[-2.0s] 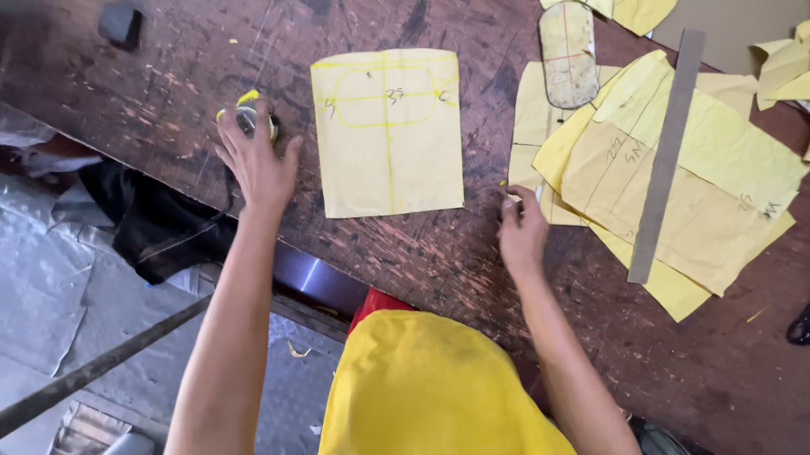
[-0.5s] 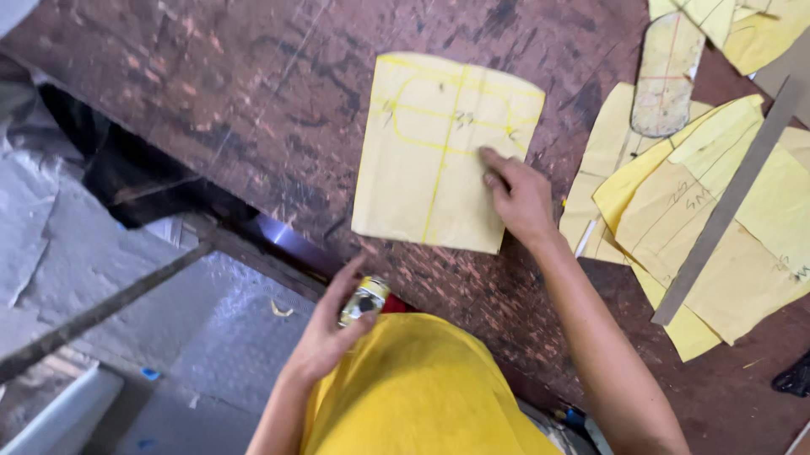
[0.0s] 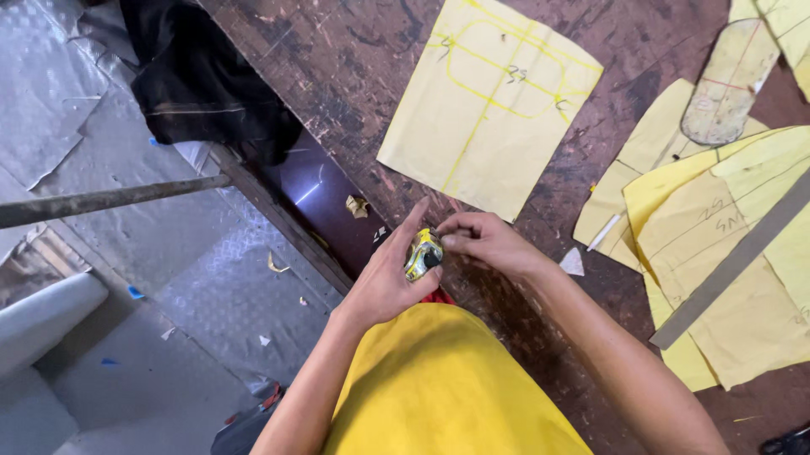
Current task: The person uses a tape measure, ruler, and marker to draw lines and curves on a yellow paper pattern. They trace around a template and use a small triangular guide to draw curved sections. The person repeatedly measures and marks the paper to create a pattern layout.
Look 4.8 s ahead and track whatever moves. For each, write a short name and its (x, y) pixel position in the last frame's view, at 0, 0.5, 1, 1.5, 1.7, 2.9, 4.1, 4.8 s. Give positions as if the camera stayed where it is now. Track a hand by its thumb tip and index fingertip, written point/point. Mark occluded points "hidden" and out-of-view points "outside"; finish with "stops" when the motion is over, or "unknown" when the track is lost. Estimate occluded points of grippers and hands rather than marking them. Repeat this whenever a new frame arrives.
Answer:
yellow tape measure: (423, 255) (421, 237) (437, 225) (437, 225) (435, 224) (503, 200) (400, 230) (403, 233)
left hand: (435, 275)/(420, 200) (445, 247)/(438, 193) (461, 231)/(435, 189) (459, 229)/(432, 188) (458, 229)/(430, 189) (542, 227)/(528, 183) (418, 238)/(395, 195) (421, 240)/(395, 198)
right hand: (445, 241)/(435, 237) (490, 137)/(488, 138) (524, 133)/(527, 128) (521, 126)/(524, 129) (523, 128)/(524, 135) (483, 149)/(485, 139) (443, 172)/(440, 164) (438, 169)/(431, 162)

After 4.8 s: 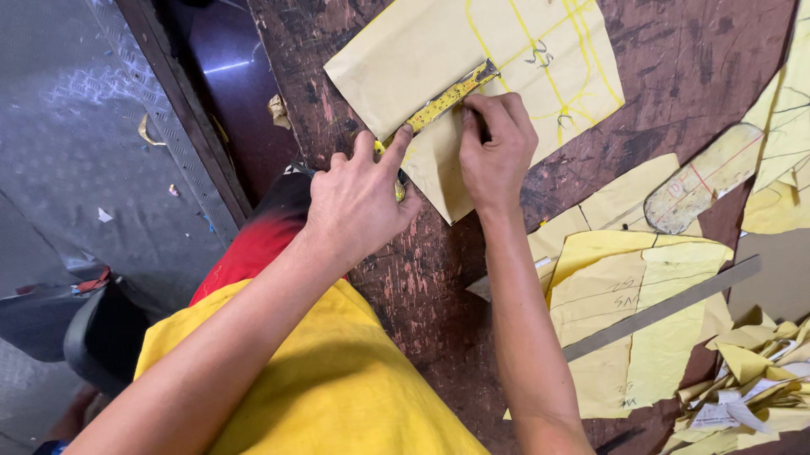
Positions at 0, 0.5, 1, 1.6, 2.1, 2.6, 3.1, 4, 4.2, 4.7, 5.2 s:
yellow tape measure: (391, 177) (387, 175) (381, 180) (377, 176) (375, 176) (375, 174) (365, 172) outside outside stops
rounded template with red cross lines: (702, 178) (702, 178) (702, 178) (702, 178) (702, 178) (702, 178) (702, 178) (712, 153) (711, 163) (453, 81) (433, 81)
small yellow marking crayon: (466, 105) hidden hidden (446, 147) (420, 136) (420, 138) hidden hidden hidden hidden hidden
left hand: (409, 197)/(399, 126) (407, 197)/(398, 128) (408, 198)/(395, 131) (404, 198)/(395, 131) (404, 197)/(395, 130) (407, 198)/(397, 130) (407, 190)/(405, 102) outside (466, 165)/(449, 75) (425, 139)/(406, 41) (427, 133)/(408, 38)
right hand: (470, 114)/(467, 100) (469, 116)/(466, 104) (477, 125)/(476, 114) (451, 153)/(453, 144) (428, 144)/(426, 134) (427, 143)/(424, 132) (569, 162)/(581, 150) (701, 184)/(726, 193) (718, 199)/(733, 198) (511, 119)/(518, 109) (484, 106)/(492, 100)

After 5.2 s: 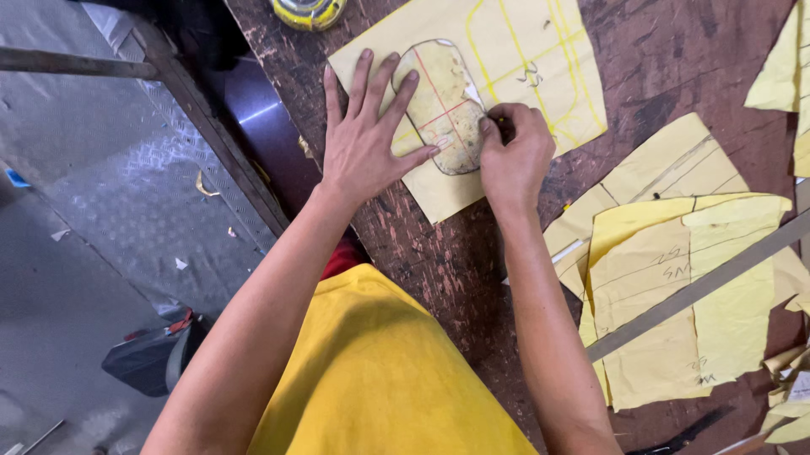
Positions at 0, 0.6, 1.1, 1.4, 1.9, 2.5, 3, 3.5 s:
rounded template with red cross lines: (442, 106) (439, 99) (445, 90) (449, 89) (453, 90) (441, 91) (445, 86) (448, 85)

